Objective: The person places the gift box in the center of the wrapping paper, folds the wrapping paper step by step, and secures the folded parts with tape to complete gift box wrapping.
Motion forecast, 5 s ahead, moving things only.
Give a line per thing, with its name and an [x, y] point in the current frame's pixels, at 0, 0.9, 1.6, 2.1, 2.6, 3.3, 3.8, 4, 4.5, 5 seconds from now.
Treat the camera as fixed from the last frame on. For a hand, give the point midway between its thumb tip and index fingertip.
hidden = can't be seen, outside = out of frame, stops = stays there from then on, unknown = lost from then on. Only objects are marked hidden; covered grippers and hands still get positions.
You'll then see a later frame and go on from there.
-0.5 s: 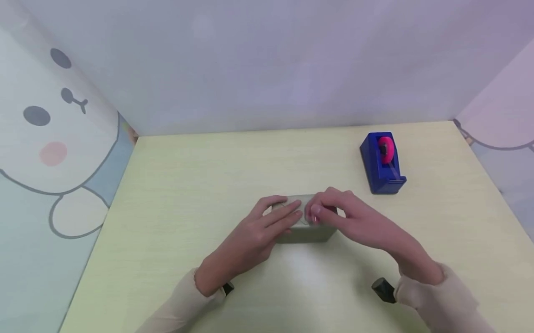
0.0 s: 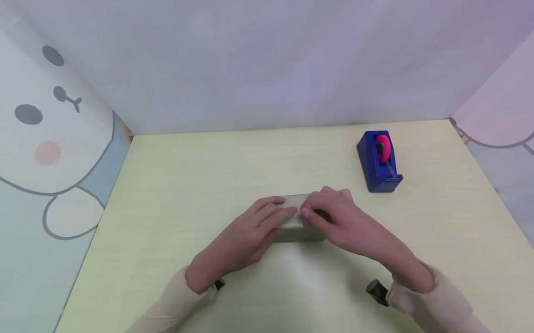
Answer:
wrapped gray-green gift box: [300, 220] [297, 220] [298, 219] [299, 221] [299, 220] [302, 219] [303, 216] [301, 209] [288, 194] [290, 181]
left hand: [290, 225] [288, 227] [287, 224] [285, 226] [285, 228] [289, 226] [288, 223] [285, 205] [259, 182] [264, 190]
right hand: [305, 223] [299, 223] [299, 222] [303, 227] [314, 231] [319, 222] [335, 205] [333, 208] [318, 188] [307, 155]

